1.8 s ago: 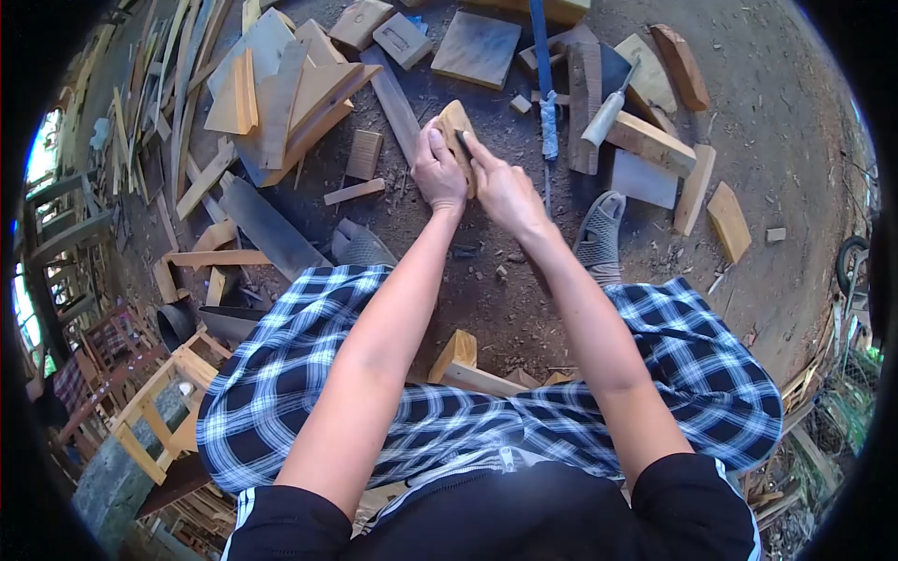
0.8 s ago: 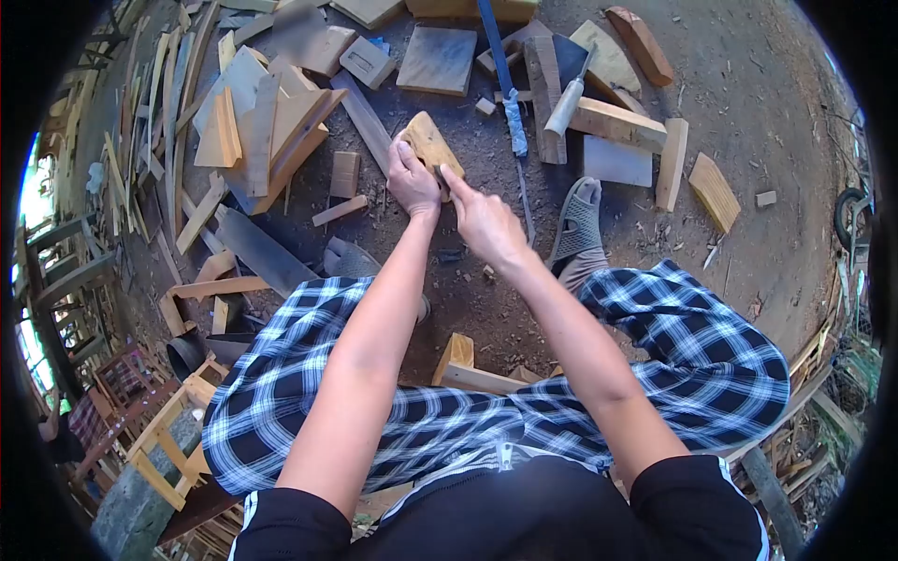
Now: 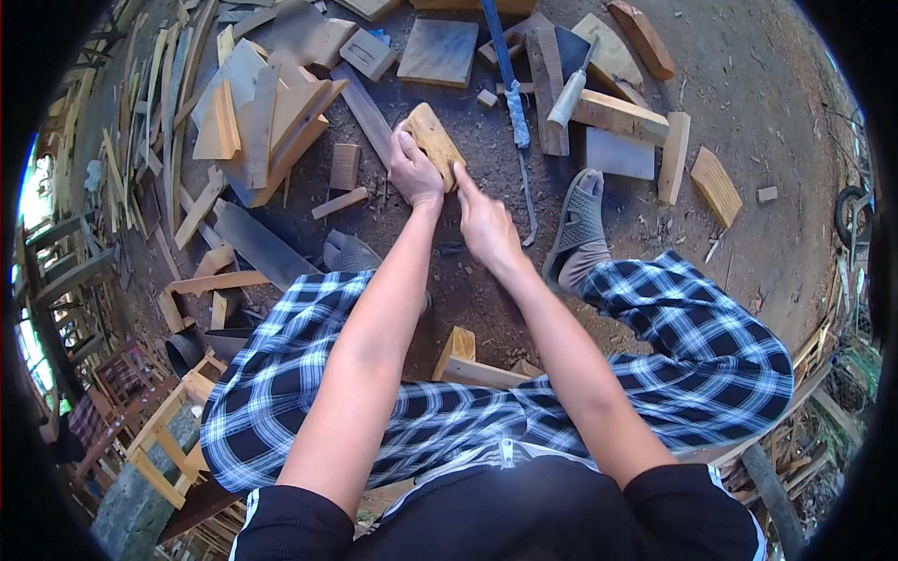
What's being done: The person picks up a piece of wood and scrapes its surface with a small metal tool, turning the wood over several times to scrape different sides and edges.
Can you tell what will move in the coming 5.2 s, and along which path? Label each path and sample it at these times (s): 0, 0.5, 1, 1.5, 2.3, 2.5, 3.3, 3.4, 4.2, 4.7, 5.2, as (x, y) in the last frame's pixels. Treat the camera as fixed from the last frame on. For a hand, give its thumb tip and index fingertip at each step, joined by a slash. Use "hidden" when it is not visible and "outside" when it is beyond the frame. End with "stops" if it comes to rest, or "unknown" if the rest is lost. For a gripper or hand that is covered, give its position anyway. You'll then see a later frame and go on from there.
scraping knife with long dark handle: (488, 243) (482, 246) (488, 226) (487, 208) (482, 201) (482, 206) (482, 198) (481, 205) (483, 186) (496, 181) (487, 192)
right hand: (465, 195)/(461, 168) (458, 194)/(455, 166) (460, 178)/(455, 152) (457, 161)/(450, 138) (446, 154)/(437, 129) (447, 161)/(441, 138) (444, 153)/(438, 128) (442, 159)/(434, 135) (443, 128)/(437, 110) (451, 131)/(441, 113) (441, 139)/(432, 120)

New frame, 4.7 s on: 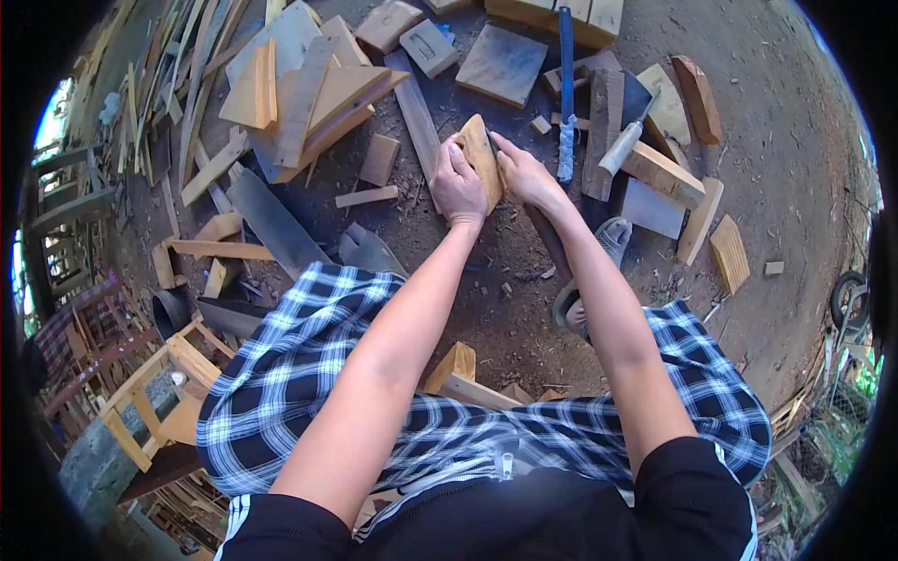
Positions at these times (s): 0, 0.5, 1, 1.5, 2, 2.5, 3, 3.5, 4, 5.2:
scraping knife with long dark handle: (533, 212) (526, 223) (531, 198) (536, 184) (541, 191) (532, 197) (529, 185) (536, 190) (533, 223) (517, 226)
right hand: (501, 152)/(493, 129) (494, 161)/(487, 137) (492, 146)/(483, 119) (487, 135)/(481, 112) (488, 140)/(480, 118) (486, 148)/(477, 123) (488, 130)/(480, 114) (493, 136)/(482, 115) (506, 177)/(490, 140) (485, 179)/(478, 146)

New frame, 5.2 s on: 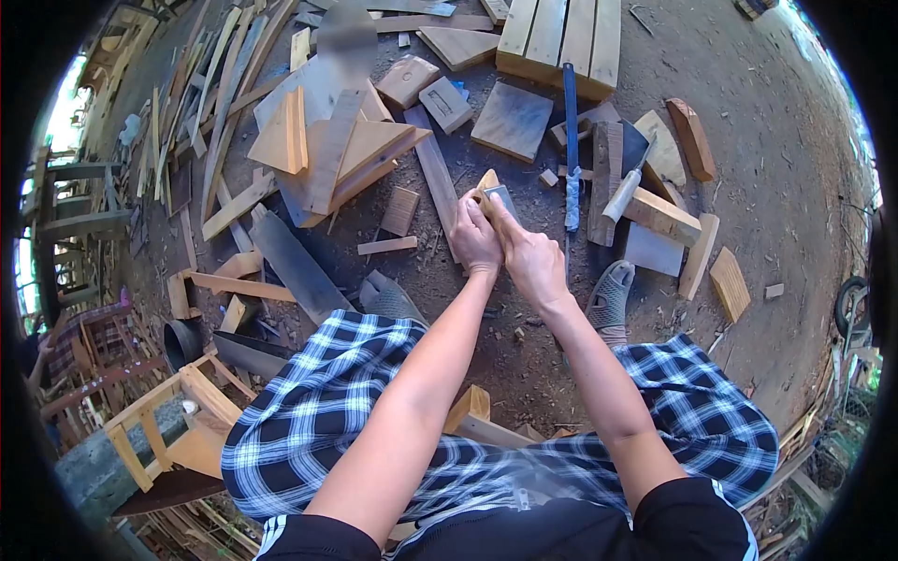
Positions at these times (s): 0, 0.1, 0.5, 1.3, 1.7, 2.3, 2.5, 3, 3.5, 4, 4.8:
scraping knife with long dark handle: (530, 273) (529, 273) (525, 272) (531, 258) (536, 265) (532, 257) (538, 268) (537, 288) (539, 292) (536, 320) (539, 320)
right hand: (501, 231)/(494, 200) (501, 225)/(493, 197) (498, 225)/(493, 195) (505, 203)/(500, 180) (513, 209)/(505, 185) (508, 204)/(502, 182) (511, 216)/(504, 189) (516, 235)/(509, 209) (518, 239)/(514, 212) (517, 269)/(511, 241) (521, 271)/(517, 241)

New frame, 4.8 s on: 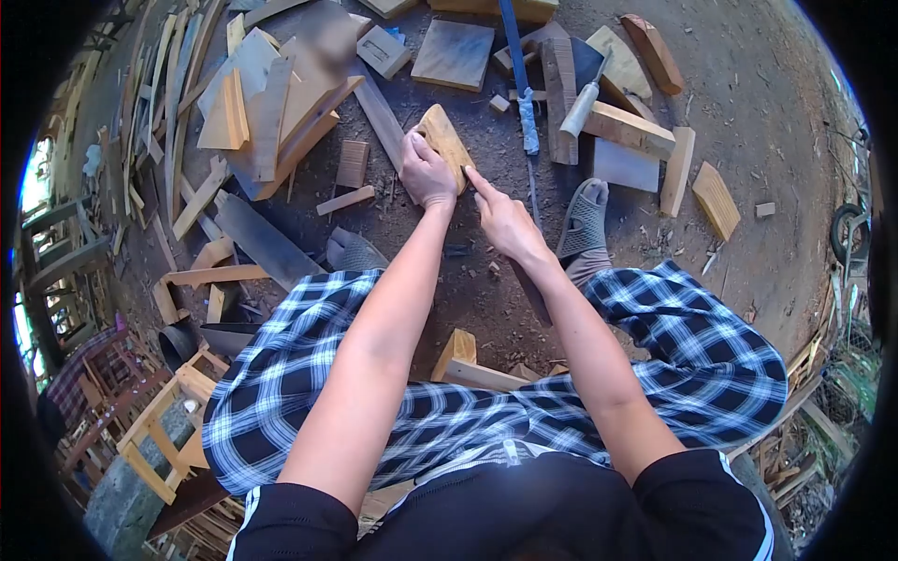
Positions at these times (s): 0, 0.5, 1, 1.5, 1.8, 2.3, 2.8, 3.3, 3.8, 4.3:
scraping knife with long dark handle: (507, 250) (492, 259) (488, 214) (498, 230) (503, 227) (506, 217) (505, 218) (492, 195) (490, 212) (488, 193)
right hand: (479, 200)/(471, 171) (467, 205)/(462, 173) (461, 162)/(454, 138) (467, 177)/(459, 153) (469, 171)/(461, 148) (470, 159)/(464, 138) (470, 168)/(462, 143) (461, 145)/(454, 124) (460, 161)/(452, 139) (457, 140)/(451, 117)

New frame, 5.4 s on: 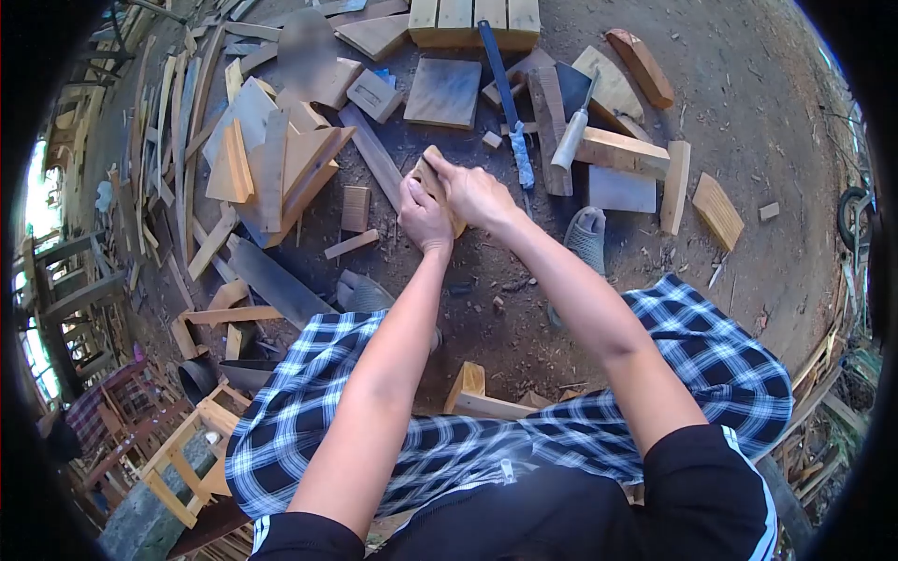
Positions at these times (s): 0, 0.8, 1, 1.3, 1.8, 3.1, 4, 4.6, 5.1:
scraping knife with long dark handle: (480, 216) (487, 211) (486, 206) (486, 229) (475, 225) (496, 275) (499, 257) (494, 293) (492, 308)
right hand: (440, 176)/(431, 157) (446, 164)/(438, 145) (445, 161)/(438, 142) (446, 184)/(436, 161) (435, 186)/(426, 159) (468, 235)/(455, 205) (466, 208)/(458, 183) (467, 240)/(465, 209) (466, 255)/(463, 219)

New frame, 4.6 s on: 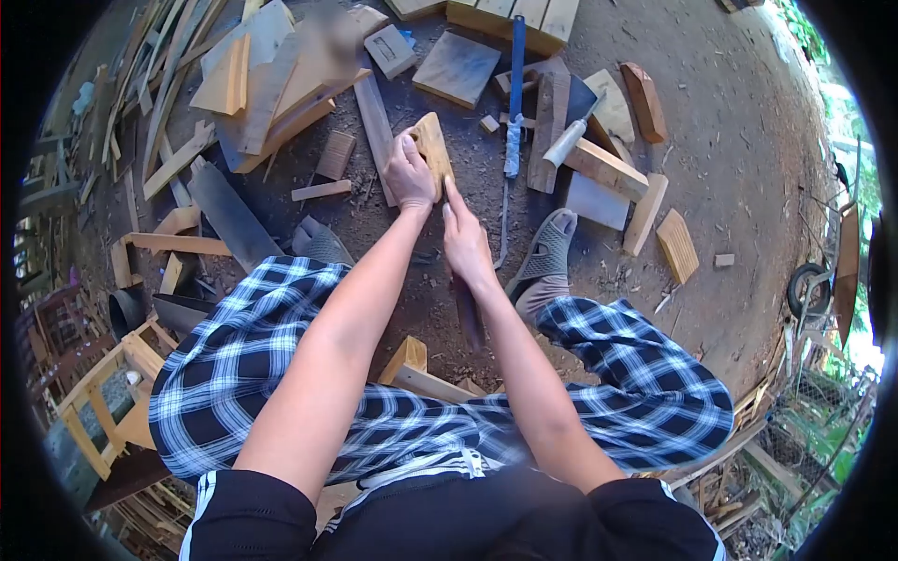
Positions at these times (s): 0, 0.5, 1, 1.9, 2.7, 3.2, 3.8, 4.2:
scraping knife with long dark handle: (460, 266) (457, 280) (428, 284) (444, 276) (479, 271) (477, 255) (479, 247) (482, 265)
left hand: (407, 137)/(414, 132) (406, 135)/(413, 128) (407, 134)/(411, 127) (428, 139)/(406, 134) (429, 136)/(406, 130) (431, 132)/(408, 127) (417, 128)/(409, 128) (411, 124)/(408, 125)
right hand: (447, 208)/(451, 180) (444, 222)/(448, 187) (434, 228)/(449, 201) (454, 213)/(464, 192) (464, 211)/(462, 182) (464, 198)/(463, 172) (464, 195)/(457, 170) (461, 209)/(454, 178)

